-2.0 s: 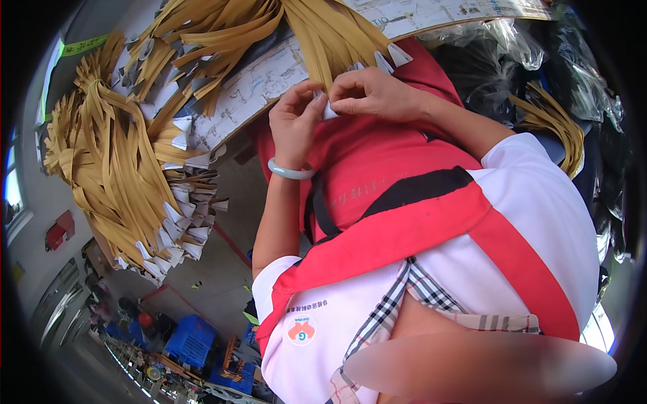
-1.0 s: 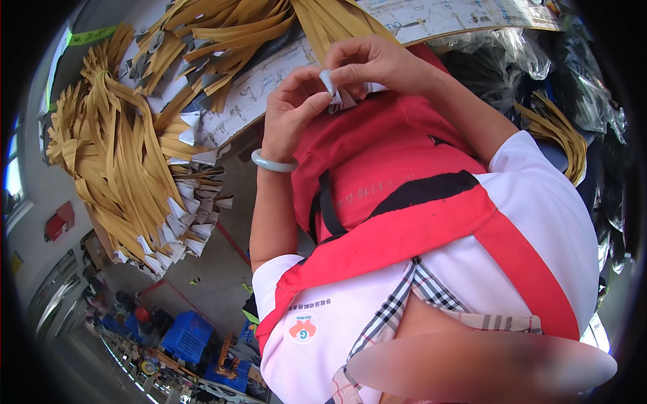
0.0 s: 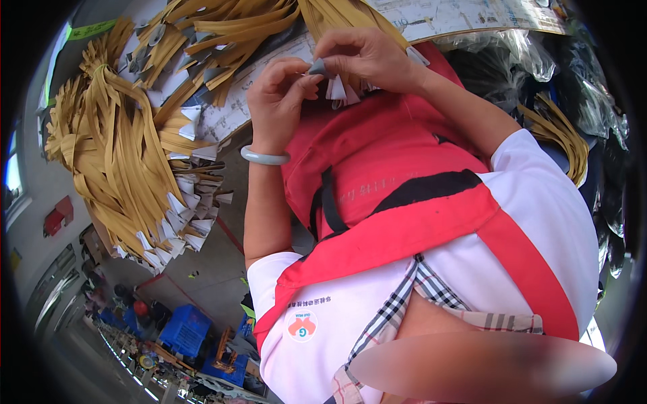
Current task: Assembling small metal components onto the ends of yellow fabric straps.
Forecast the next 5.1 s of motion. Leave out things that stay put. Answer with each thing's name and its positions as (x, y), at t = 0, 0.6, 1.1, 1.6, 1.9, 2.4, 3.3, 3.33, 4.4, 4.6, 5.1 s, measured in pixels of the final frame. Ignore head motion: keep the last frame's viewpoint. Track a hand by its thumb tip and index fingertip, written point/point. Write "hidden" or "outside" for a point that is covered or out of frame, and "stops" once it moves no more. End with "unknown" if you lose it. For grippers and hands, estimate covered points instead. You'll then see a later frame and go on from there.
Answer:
yellow fabric strap with grey tip: hidden hidden (343, 75) (322, 70) (319, 66) (314, 44) (242, 36) (212, 37) hidden hidden hidden
yellow fabric strap with grey tip: hidden hidden hidden hidden hidden hidden hidden hidden (349, 76) (347, 72) (329, 78)
left hand: (308, 70)/(300, 60) (195, 93)/(179, 89) (330, 93)/(336, 86) (316, 83)/(313, 76) (315, 71)/(314, 65) (319, 59)/(310, 56) (218, 60)/(214, 65) (189, 72)/(185, 76) (354, 106)/(358, 98) (346, 98)/(345, 96) (327, 94)/(324, 89)
right hand: (323, 68)/(321, 63) (368, 59)/(376, 63) (354, 76)/(358, 78) (332, 72)/(321, 68) (331, 77)/(323, 68) (330, 60)/(334, 55) (339, 22)/(343, 28) (345, 23)/(349, 29) (365, 88)/(360, 86) (362, 89)/(357, 87) (343, 88)/(335, 83)

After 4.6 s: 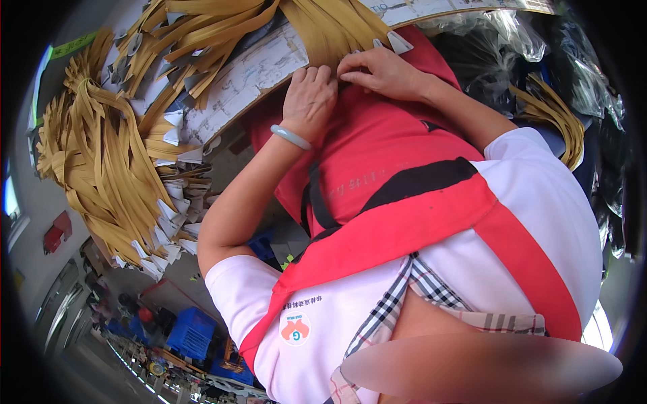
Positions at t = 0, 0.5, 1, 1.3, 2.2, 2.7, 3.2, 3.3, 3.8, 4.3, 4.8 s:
yellow fabric strap with grey tip: (330, 63) (309, 69) (311, 63) (294, 44) hidden hidden hidden hidden hidden hidden hidden
yellow fabric strap with grey tip: hidden hidden hidden hidden hidden (316, 63) (304, 81) (304, 79) (293, 66) (295, 65) (293, 55)
left hand: (331, 88)/(329, 86) (308, 87)/(304, 82) (310, 80)/(307, 72) (299, 60)/(291, 60) (119, 112)/(120, 115) (291, 92)/(291, 88) (308, 96)/(301, 90) (305, 94)/(299, 88) (295, 75)/(287, 75) (290, 80)/(284, 78) (296, 85)/(291, 84)
right hand: (346, 78)/(341, 76) (324, 79)/(315, 74) (324, 74)/(322, 71) (310, 55)/(316, 52) (357, 11)/(363, 18) (329, 96)/(327, 91) (309, 81)/(310, 79) (312, 89)/(310, 83) (295, 73)/(300, 63) (298, 49)/(301, 56) (294, 75)/(304, 79)

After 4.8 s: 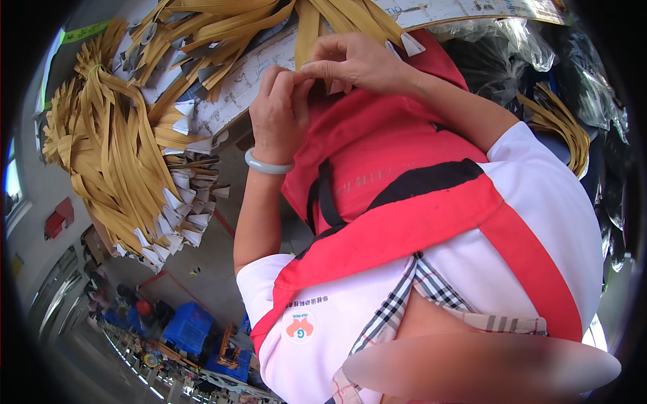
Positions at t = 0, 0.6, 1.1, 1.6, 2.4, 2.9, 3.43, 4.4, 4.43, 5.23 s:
yellow fabric strap with grey tip: hidden (324, 49) (317, 58) (298, 64) (299, 68) (303, 59) (290, 49) hidden hidden hidden
yellow fabric strap with grey tip: hidden hidden hidden hidden hidden hidden hidden (396, 39) (397, 40) (337, 55)
left hand: (307, 82)/(303, 81) (159, 99)/(162, 98) (332, 97)/(334, 93) (316, 97)/(312, 86) (297, 94)/(288, 76) (302, 78)/(297, 70) (291, 66)/(281, 60) (285, 86)/(284, 80) (298, 84)/(298, 78) (339, 74)/(335, 66)
right hand: (306, 72)/(315, 77) (342, 58)/(352, 66) (330, 89)/(328, 82) (317, 95)/(303, 84) (307, 77)/(310, 77) (312, 71)/(313, 69) (296, 51)/(294, 48) (407, 44)/(415, 39) (407, 46)/(413, 43) (343, 67)/(343, 60)

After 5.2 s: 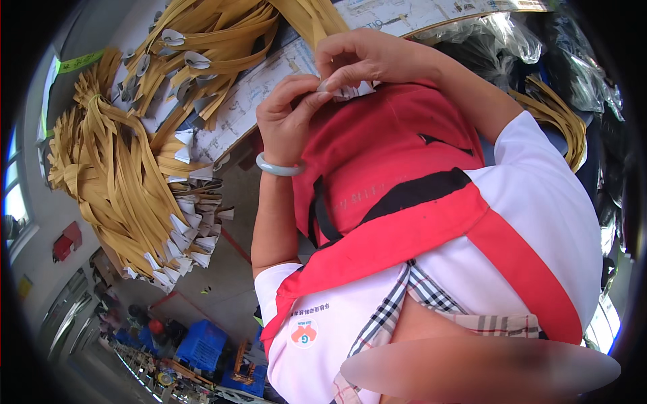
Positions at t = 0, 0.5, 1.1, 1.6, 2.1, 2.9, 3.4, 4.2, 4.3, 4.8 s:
yellow fabric strap with grey tip: (323, 77) (313, 64) (297, 48) (307, 58) hidden hidden hidden hidden hidden hidden
yellow fabric strap with grey tip: hidden hidden hidden hidden hidden (355, 71) (339, 77) (297, 73) (286, 68) (287, 77)
left hand: (327, 95)/(322, 87) (311, 78)/(299, 67) (293, 69)/(285, 56) (288, 76)/(281, 79) (261, 98)/(259, 91) (351, 99)/(347, 90) (336, 97)/(332, 95) (315, 97)/(299, 83) (301, 95)/(284, 85) (292, 94)/(284, 88)
right hand: (330, 89)/(329, 81) (322, 72)/(321, 71) (305, 53)/(302, 49) (317, 53)/(325, 58) (370, 70)/(377, 69) (370, 79)/(373, 81) (356, 74)/(352, 71) (312, 82)/(313, 80) (297, 80)/(300, 80) (295, 88)/(301, 84)

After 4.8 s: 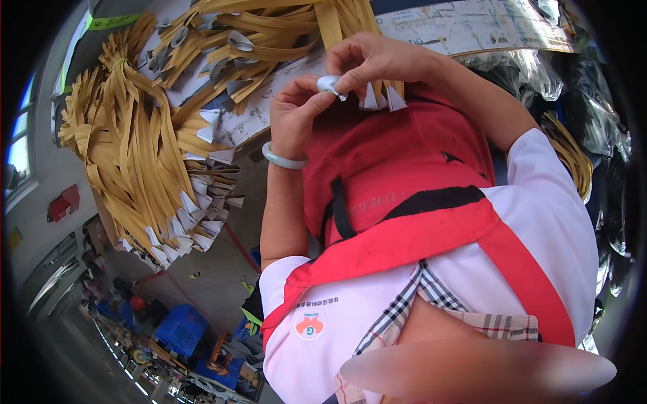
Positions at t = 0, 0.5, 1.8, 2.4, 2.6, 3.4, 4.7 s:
yellow fabric strap with grey tip: hidden hidden (356, 78) (351, 67) (341, 55) (343, 59) hidden
left hand: (331, 94)/(324, 86) (323, 88)/(318, 87) (355, 96)/(356, 89) (343, 77)/(340, 67) (341, 71)/(337, 69) (341, 81)/(336, 83) (358, 99)/(359, 90)
right hand: (337, 89)/(342, 86) (336, 77)/(334, 78) (368, 80)/(364, 80) (359, 80)/(362, 77) (353, 66)/(359, 62) (356, 57)/(357, 60) (377, 96)/(367, 83)

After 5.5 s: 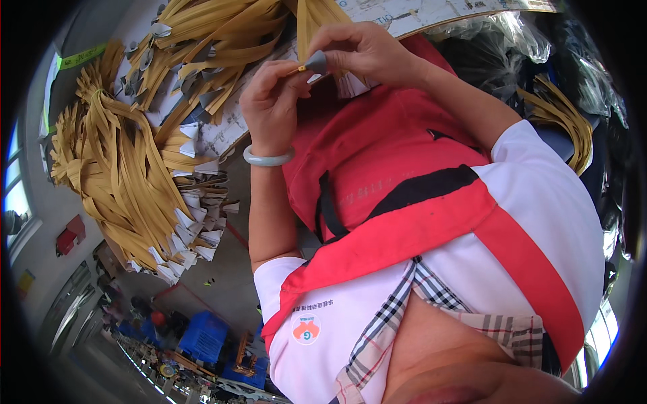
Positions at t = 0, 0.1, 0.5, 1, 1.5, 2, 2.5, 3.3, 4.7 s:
yellow fabric strap with grey tip: hidden hidden hidden (354, 70) (319, 70) (306, 63) (304, 59) (312, 63) hidden
left hand: (304, 70)/(301, 67) (304, 74)/(300, 76) (173, 108)/(165, 108) (352, 93)/(356, 79) (322, 87)/(317, 81) (313, 76)/(306, 70) (301, 72)/(291, 62) (306, 72)/(300, 66) (337, 93)/(336, 77)
right hand: (320, 52)/(312, 54) (317, 53)/(315, 60) (356, 55)/(362, 57) (371, 92)/(369, 86) (340, 74)/(332, 70) (324, 76)/(331, 68) (309, 58)/(314, 51) (316, 59)/(321, 62) (349, 88)/(349, 81)

